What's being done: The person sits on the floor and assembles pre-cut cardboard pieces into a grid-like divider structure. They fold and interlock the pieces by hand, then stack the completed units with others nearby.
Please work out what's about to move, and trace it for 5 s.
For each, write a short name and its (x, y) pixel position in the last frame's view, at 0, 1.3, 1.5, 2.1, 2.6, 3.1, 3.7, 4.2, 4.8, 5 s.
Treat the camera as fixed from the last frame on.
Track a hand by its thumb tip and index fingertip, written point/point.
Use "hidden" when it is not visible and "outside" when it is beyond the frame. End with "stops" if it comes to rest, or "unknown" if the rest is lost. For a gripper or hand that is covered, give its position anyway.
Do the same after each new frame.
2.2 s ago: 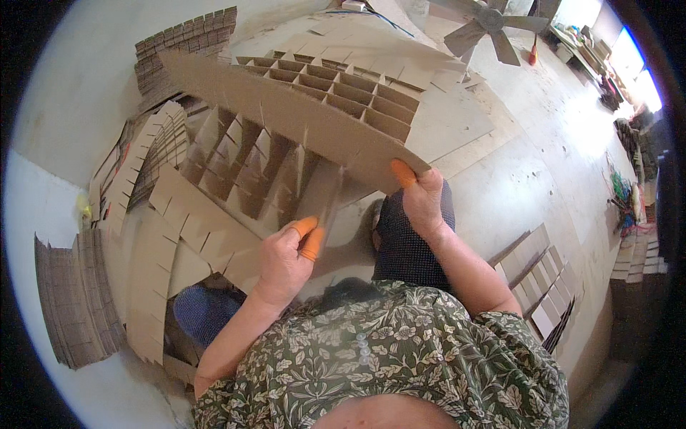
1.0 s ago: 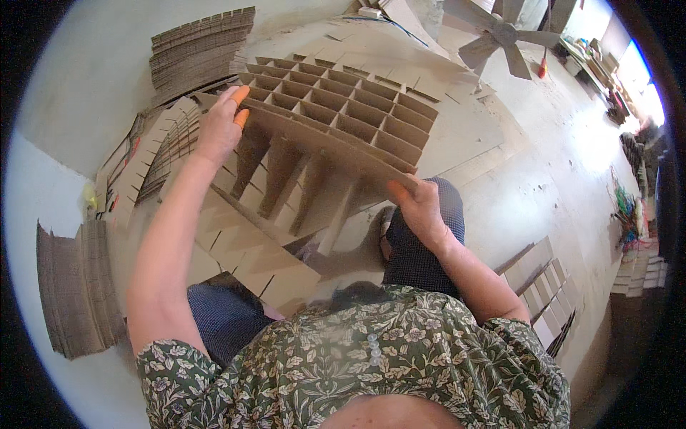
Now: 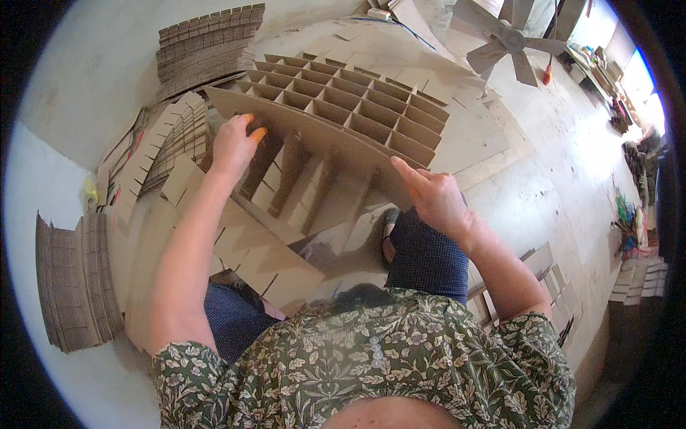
slotted cardboard strip: (313, 139) (323, 143) (301, 130) stops
slotted cardboard strip: (249, 241) (249, 241) (249, 241) (237, 240) (255, 100) (292, 120) (289, 122) (282, 120) (290, 135) (293, 137)
left hand: (257, 130)/(252, 119) (320, 166)/(314, 153) (254, 217)/(241, 194) (260, 285)/(260, 281) (268, 271)/(273, 260) (289, 275)/(295, 269) (297, 277)/(303, 272) (295, 279)/(300, 273) (288, 277)/(293, 269) (288, 274)/(294, 266)
right hand: (414, 192)/(396, 157) (378, 186)/(377, 153) (385, 177)/(391, 149) (317, 263)/(311, 242) (419, 166)/(408, 130) (415, 154)/(390, 118) (398, 155)/(381, 128) (396, 160)/(377, 133) (382, 159)/(363, 133) (374, 163)/(359, 140)

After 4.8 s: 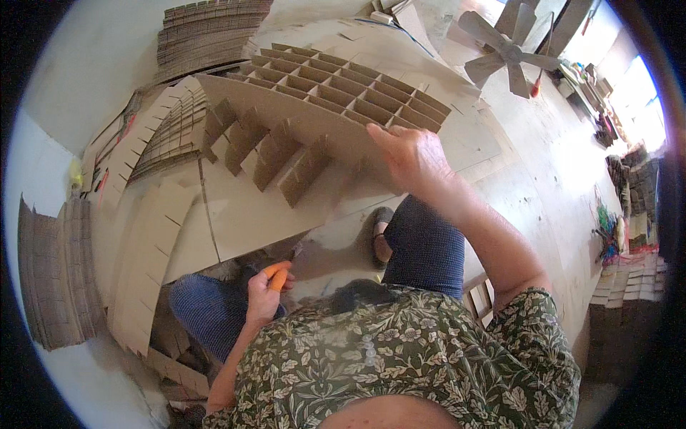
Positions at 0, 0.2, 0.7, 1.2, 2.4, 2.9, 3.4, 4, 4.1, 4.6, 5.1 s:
slotted cardboard strip: (302, 123) (302, 126) (303, 127) (313, 114) stops
slotted cardboard strip: (150, 263) (150, 263) (150, 263) (148, 259) (326, 118) (327, 121) (317, 132) (301, 137) (303, 138) (298, 136) (300, 131)
left hand: (283, 271)/(287, 264) (283, 269)/(288, 260) (190, 233)/(179, 219) (171, 230)/(167, 230) (287, 270)/(287, 260) (291, 272)/(291, 263) (287, 267)/(287, 256) (289, 266)/(289, 256) (288, 266)/(288, 256) (233, 242)/(225, 227) (183, 223)/(176, 219)
right hand: (390, 154)/(373, 128) (381, 158)/(367, 135) (407, 164)/(391, 147) (367, 166)/(366, 143) (422, 176)/(419, 169) (422, 175)/(422, 168) (416, 183)/(416, 176) (395, 177)/(374, 137) (398, 180)/(376, 141) (394, 178)/(371, 149) (393, 168)/(385, 141)

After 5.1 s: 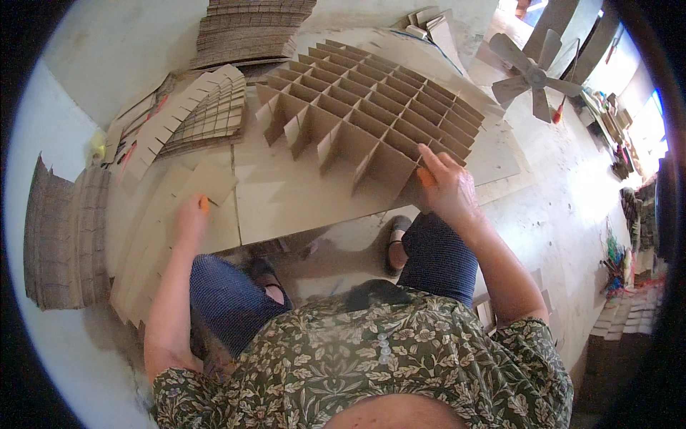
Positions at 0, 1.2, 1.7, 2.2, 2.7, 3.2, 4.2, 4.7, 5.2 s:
cardboard grid divider: (364, 109) (364, 109) (364, 109) (364, 109) (364, 109) (364, 109) (375, 126) (385, 127) (455, 151)
slotted cardboard strip: (174, 231) (371, 109) (364, 136) (361, 144) (358, 133) (336, 132) (334, 159) hidden hidden
left hand: (206, 205)/(200, 200) (302, 258)/(303, 248) (308, 266)/(310, 257) (309, 267)/(310, 260) (310, 265)/(312, 258) (312, 266)/(313, 259) (354, 215)/(341, 181) (392, 267)/(395, 245) (328, 259)/(331, 249)
right hand: (424, 171)/(420, 146) (459, 183)/(457, 172) (438, 196)/(436, 188) (424, 198)/(423, 190) (403, 178)/(399, 128) (391, 163)/(364, 130) (404, 155)/(417, 161) (390, 180)/(406, 160) (480, 196)/(476, 174)

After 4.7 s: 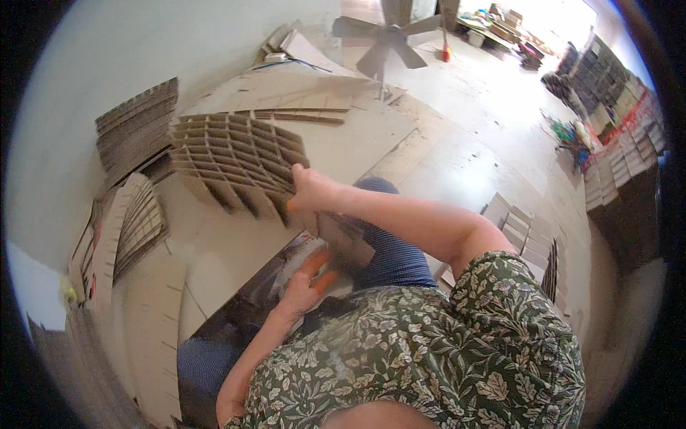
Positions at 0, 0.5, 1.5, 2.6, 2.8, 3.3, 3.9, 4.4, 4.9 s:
cardboard grid divider: (257, 166) (310, 154) (339, 212) (577, 196) (554, 263) (551, 278) (539, 296) (544, 302) (535, 311)
left hand: (334, 276)/(329, 255) (287, 295)/(286, 286) (289, 211)/(299, 184) (336, 220)/(342, 204) (332, 235)/(335, 224) (323, 248)/(326, 238) (314, 257)/(319, 238) (302, 253)/(306, 238) (288, 251)/(288, 237)
right hand: (292, 205)/(300, 180) (370, 174)/(360, 157) (435, 262)/(427, 243) (563, 251)/(580, 231) (539, 289)/(550, 284) (545, 302)/(554, 298) (521, 302)/(530, 295) (517, 287)/(543, 289) (504, 315)/(524, 310)

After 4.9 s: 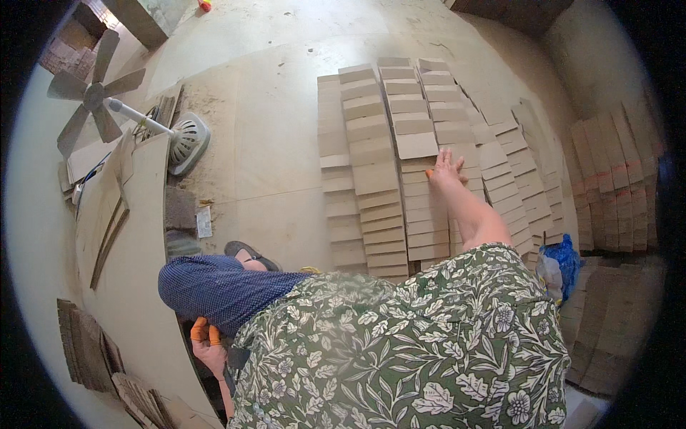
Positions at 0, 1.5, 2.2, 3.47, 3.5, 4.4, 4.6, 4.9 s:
cardboard grid divider: (452, 150) (451, 156) (444, 154) (245, 231) stops
left hand: (211, 325)/(201, 317) (209, 322)/(197, 310) (205, 326)/(192, 316) (206, 356)/(203, 349) (203, 362)/(199, 355) (162, 406)/(153, 409) (163, 379)/(151, 379) (173, 368)/(161, 365)
right hand: (428, 174)/(443, 152) (442, 176)/(452, 156) (441, 178)/(443, 155) (349, 144)/(347, 132) (329, 151)/(324, 139) (197, 319)/(191, 317) (149, 252)/(137, 241) (135, 181)/(142, 163)

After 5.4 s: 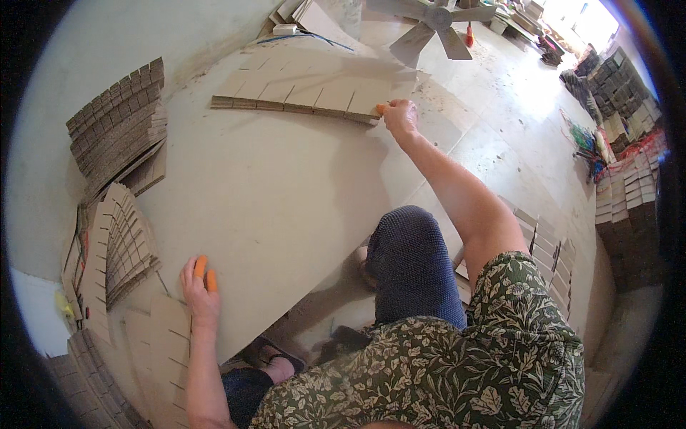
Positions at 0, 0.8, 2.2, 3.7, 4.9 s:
slotted cardboard strip: (302, 91) (268, 127) (269, 120) (227, 177) (225, 169)
bunch of narrow slotted cardboard strips: (99, 247) (99, 247) (99, 247) (95, 240) (106, 267)
left hand: (209, 273)/(202, 258) (289, 171)/(292, 160) (296, 150)/(300, 147) (94, 235)/(83, 240) (151, 249)/(148, 253)
right hand: (378, 108)/(383, 113) (332, 160)/(327, 177) (358, 131)/(340, 144) (312, 206)/(310, 202) (320, 234)/(317, 228)

